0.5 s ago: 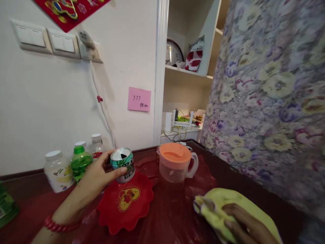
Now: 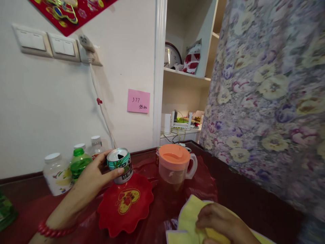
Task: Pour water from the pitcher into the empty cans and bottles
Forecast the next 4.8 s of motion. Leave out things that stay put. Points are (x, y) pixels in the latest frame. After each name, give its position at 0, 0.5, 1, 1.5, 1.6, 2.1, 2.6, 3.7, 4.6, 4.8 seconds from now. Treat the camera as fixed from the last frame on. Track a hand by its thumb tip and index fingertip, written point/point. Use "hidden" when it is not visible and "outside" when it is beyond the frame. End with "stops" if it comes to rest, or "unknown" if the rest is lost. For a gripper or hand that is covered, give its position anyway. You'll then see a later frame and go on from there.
green and white drink can: (120, 166) (121, 167) (122, 171) (126, 176) (126, 176) (125, 180) (123, 180) (125, 182) stops
clear pitcher with orange lid: (173, 171) (173, 171) (173, 171) (167, 168) (166, 168) (166, 167) (158, 169) (155, 170) stops
yellow cloth: (220, 215) (204, 213) (204, 213) hidden hidden hidden hidden hidden hidden hidden
left hand: (124, 166)/(118, 152) (126, 166)/(119, 154) (126, 172)/(121, 158) (131, 178)/(128, 162) (130, 179)/(128, 163) (130, 187)/(125, 167) (127, 184)/(126, 167) (130, 188)/(127, 171) (131, 190)/(128, 172) (132, 190)/(128, 172)

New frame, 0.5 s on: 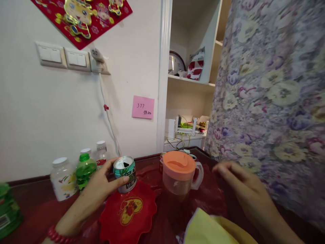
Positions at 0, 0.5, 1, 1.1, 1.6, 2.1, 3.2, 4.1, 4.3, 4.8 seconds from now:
green and white drink can: (125, 174) (126, 178) (130, 183) (130, 183) (129, 187) (127, 187) (129, 190) (131, 190) stops
clear pitcher with orange lid: (178, 179) (178, 179) (172, 177) (171, 177) (171, 176) (163, 177) (159, 179) (160, 177) (158, 179) (157, 179)
left hand: (130, 174)/(124, 160) (130, 179)/(126, 164) (135, 185)/(132, 169) (134, 186)/(132, 170) (133, 195)/(129, 173) (131, 192)/(130, 174) (134, 196)/(131, 177) (135, 198)/(131, 179) stops
right hand: (214, 170)/(211, 176) (190, 156)/(185, 166) (185, 156)/(183, 157) (184, 157)/(183, 156) (183, 152)/(182, 150) (171, 151)/(171, 151) (159, 149)/(162, 149) (158, 149)/(161, 149) (156, 150)/(159, 149) (154, 151)/(156, 150)

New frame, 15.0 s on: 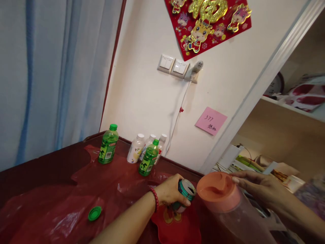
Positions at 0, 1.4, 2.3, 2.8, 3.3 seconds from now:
green and white drink can: (185, 195) (184, 196) (182, 183) stops
clear pitcher with orange lid: (231, 208) (229, 209) (238, 214) stops
left hand: (191, 210)/(185, 186) (190, 208)/(186, 184) (189, 189)/(184, 173) (189, 187)/(183, 172) (190, 186)/(185, 170)
right hand: (233, 177)/(229, 178) (234, 176)/(230, 178) (274, 203)/(263, 198) (279, 218)/(265, 209) (293, 240)/(287, 225)

